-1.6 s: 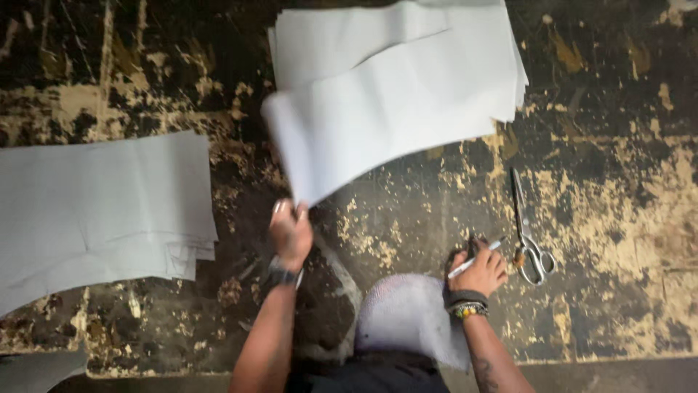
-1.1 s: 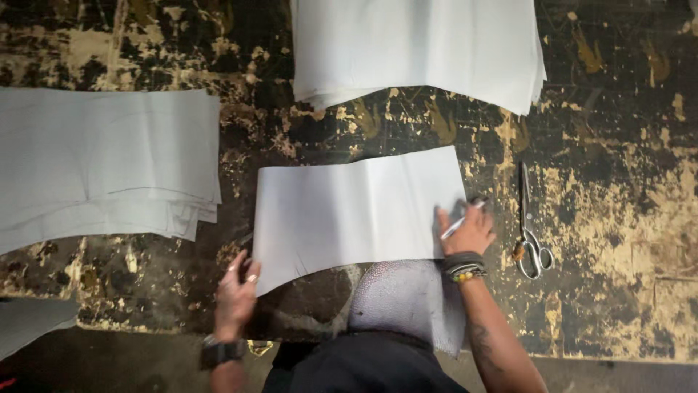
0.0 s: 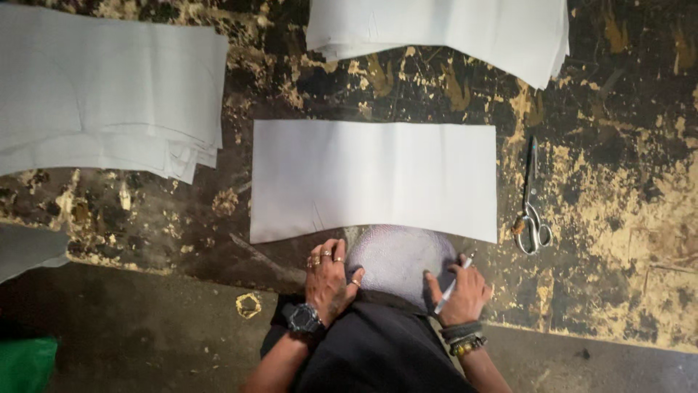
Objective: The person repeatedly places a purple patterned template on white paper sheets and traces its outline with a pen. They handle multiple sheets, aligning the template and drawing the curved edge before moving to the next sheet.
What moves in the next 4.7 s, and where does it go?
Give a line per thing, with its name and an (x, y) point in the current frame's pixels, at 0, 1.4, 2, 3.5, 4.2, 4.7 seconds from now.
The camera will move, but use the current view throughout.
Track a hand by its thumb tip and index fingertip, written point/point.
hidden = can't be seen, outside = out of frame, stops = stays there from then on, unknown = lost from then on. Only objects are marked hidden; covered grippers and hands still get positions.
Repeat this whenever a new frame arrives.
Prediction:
purple patterned template: (400, 262) (390, 273) (391, 275) (315, 198) stops
white pen: (453, 285) (437, 281) (438, 271) (407, 229) (409, 227) (414, 228)
left hand: (360, 271)/(339, 240) (373, 273)/(351, 256) (376, 264)/(354, 253) (334, 219)/(298, 193) (332, 219)/(292, 194) (333, 219)/(292, 194)
right hand: (430, 275)/(451, 269) (417, 273)/(428, 260) (416, 266)/(429, 257) (386, 226)/(394, 213) (388, 226)/(396, 212) (393, 225)/(401, 212)

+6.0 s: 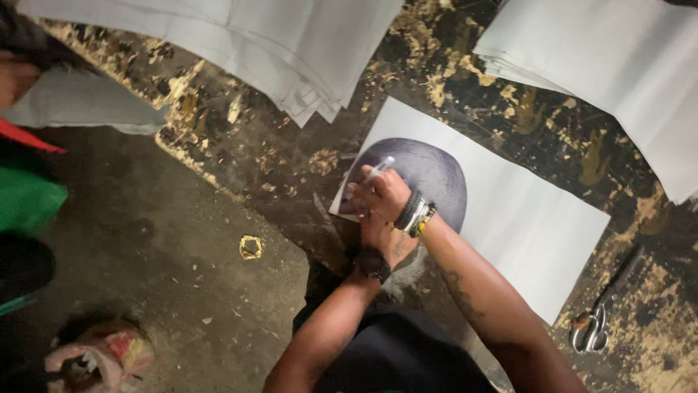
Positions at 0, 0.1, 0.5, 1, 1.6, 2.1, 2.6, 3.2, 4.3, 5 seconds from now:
white pen: (373, 175) (362, 176) (359, 179) (400, 137) (494, 210) (463, 267) (385, 218) (408, 221) (436, 211) (493, 250)
left hand: (426, 224)/(406, 182) (426, 224)/(407, 182) (425, 224)/(407, 185) (426, 221)/(403, 184) (422, 221)/(397, 181) (400, 208)/(402, 177) (397, 171)/(410, 165) (394, 175)/(408, 167) (386, 186)/(409, 166) (379, 195)/(404, 174)
right hand: (353, 188)/(362, 189) (345, 191)/(354, 193) (342, 195)/(350, 194) (384, 140)/(385, 145) (477, 198)/(483, 204) (436, 259)/(441, 258) (365, 222)/(367, 214) (389, 225)/(390, 218) (422, 216)/(420, 210) (482, 248)/(481, 252)

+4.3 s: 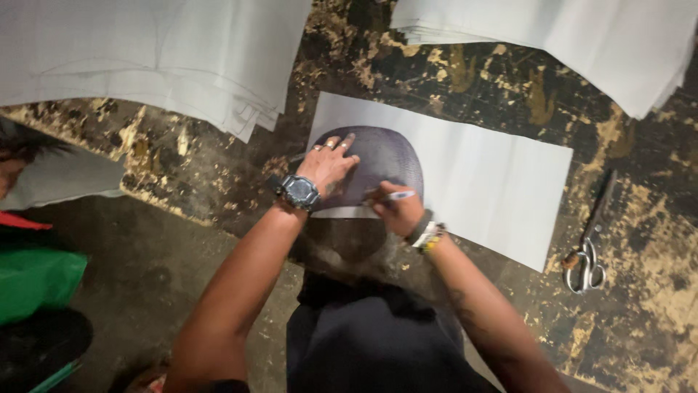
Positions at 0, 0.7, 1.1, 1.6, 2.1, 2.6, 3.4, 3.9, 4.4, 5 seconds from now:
purple patterned template: (365, 167) (368, 181) (411, 196) (481, 207) (498, 208) (514, 207) (507, 206) (505, 206) (502, 207) (510, 202)
white pen: (389, 198) (462, 221) (501, 238) (527, 256) (541, 260) (564, 265) (561, 266) (600, 279) (593, 260) (472, 196)
left hand: (337, 186)/(354, 162) (335, 197)/(353, 170) (402, 234)/(395, 194) (366, 196)/(339, 171) (421, 213)/(409, 182) (519, 243)/(521, 205) (518, 239)/(511, 199) (516, 238)/(509, 199) (515, 240)/(508, 201) (517, 234)/(515, 196)
right hand: (377, 206)/(373, 200) (451, 221)/(451, 225) (489, 227)/(489, 215) (506, 248)/(527, 239) (520, 251)/(543, 241) (554, 262)/(563, 249) (548, 263)/(558, 249) (594, 257)/(591, 244) (577, 246)/(570, 244) (453, 206)/(457, 205)

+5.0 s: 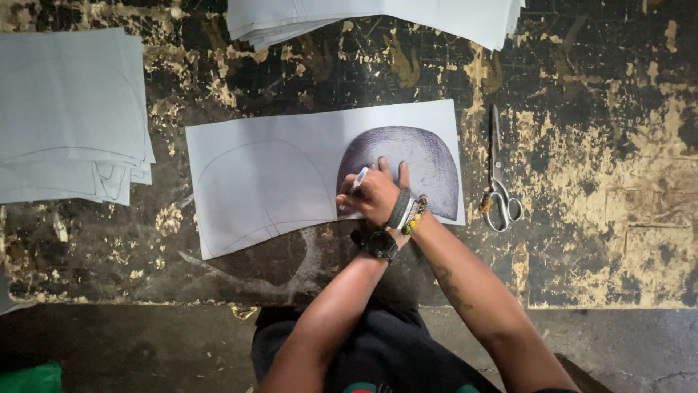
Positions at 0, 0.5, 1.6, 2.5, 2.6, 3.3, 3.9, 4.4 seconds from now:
purple patterned template: (399, 171) (395, 174) (408, 180) (410, 178) (408, 178) (397, 178) (409, 174) (418, 176)
white pen: (356, 184) (349, 187) (518, 200) (497, 201) (497, 186) (390, 124) (480, 172) (402, 219)
left hand: (420, 198)/(400, 165) (419, 199)/(397, 165) (432, 206)/(410, 171) (443, 214)/(411, 168) (442, 213)/(411, 168) (439, 212)/(409, 172) (413, 208)/(415, 166) (391, 174)/(419, 166)
right hand: (341, 203)/(347, 198) (336, 206)/(344, 203) (493, 194)/(494, 202) (482, 199)/(489, 207) (480, 187)/(487, 196) (385, 129)/(389, 122) (459, 170)/(459, 170) (393, 229)/(389, 223)

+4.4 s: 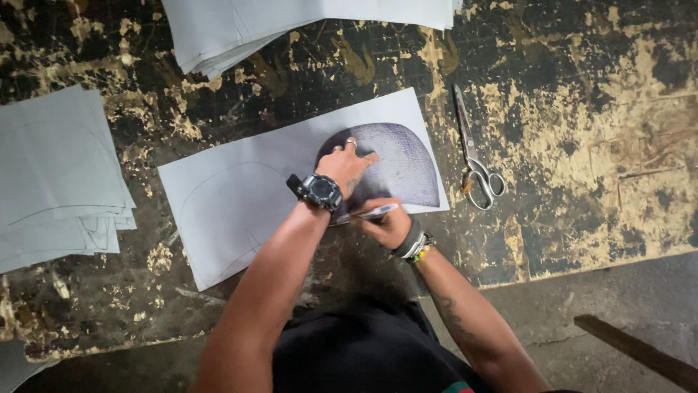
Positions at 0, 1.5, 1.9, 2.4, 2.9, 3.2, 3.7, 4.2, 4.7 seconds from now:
purple patterned template: (378, 166) (379, 162) (379, 161) (366, 236) (365, 245) (368, 246) (354, 257) (371, 246) (365, 243)
white pen: (369, 213) (466, 190) (512, 191) (477, 199) (455, 212) (439, 215) (422, 238) (436, 235) (432, 238)
white paper sheet: (300, 179) (300, 179) (300, 179) (305, 176) (320, 172) (304, 174) (6, 219) outside outside
white paper sheet: (305, 11) (305, 11) (305, 11) (305, 11) (305, 11) (305, 11) (305, 11) (305, 11) outside
left hand: (351, 170)/(378, 156) (348, 174)/(382, 149) (348, 180)/(383, 152) (287, 167)/(283, 159) (206, 207)/(179, 218) (178, 221)/(173, 219) outside (86, 187)/(19, 185) (224, 60)/(209, 67)
right hand: (362, 224)/(356, 219) (452, 193)/(451, 191) (491, 189)/(490, 184) (464, 192)/(467, 178) (439, 204)/(448, 191) (418, 220)/(431, 205) (400, 230)/(421, 216) (417, 235)/(438, 220) (412, 233)/(434, 219)

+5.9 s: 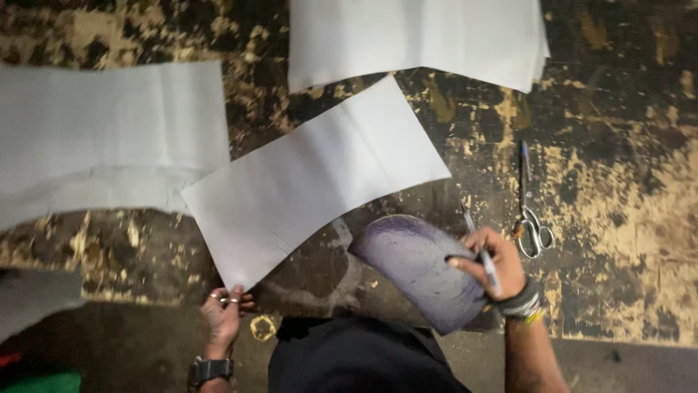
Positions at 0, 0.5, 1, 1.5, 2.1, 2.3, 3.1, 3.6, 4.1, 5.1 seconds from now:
purple patterned template: (423, 267) (325, 254) (325, 254) (326, 260) (236, 249) (236, 248) (241, 247) (227, 253) (227, 254) (203, 265)
white pen: (481, 249) (398, 172) (496, 245) (444, 254) (382, 241) (378, 243) (378, 241) (378, 241) (273, 235) (275, 181)
white paper sheet: (316, 175) (283, 204) (352, 200) (358, 216) stops
left hand: (239, 285)/(240, 291) (215, 311)/(218, 317) (233, 266)/(226, 268) (380, 273)/(366, 237) (335, 252)/(295, 223) (335, 252)/(296, 223) (333, 250)/(294, 225) (336, 252)/(295, 226) (339, 252)/(291, 230) (339, 257)/(294, 226)
right hand: (449, 263)/(462, 249) (390, 169)/(397, 158) (469, 237)/(494, 231) (419, 256)/(433, 237) (365, 255)/(368, 232) (365, 254)/(363, 234) (372, 246)/(362, 232) (372, 243)/(363, 228) (260, 248)/(266, 250) (258, 189)/(265, 189)

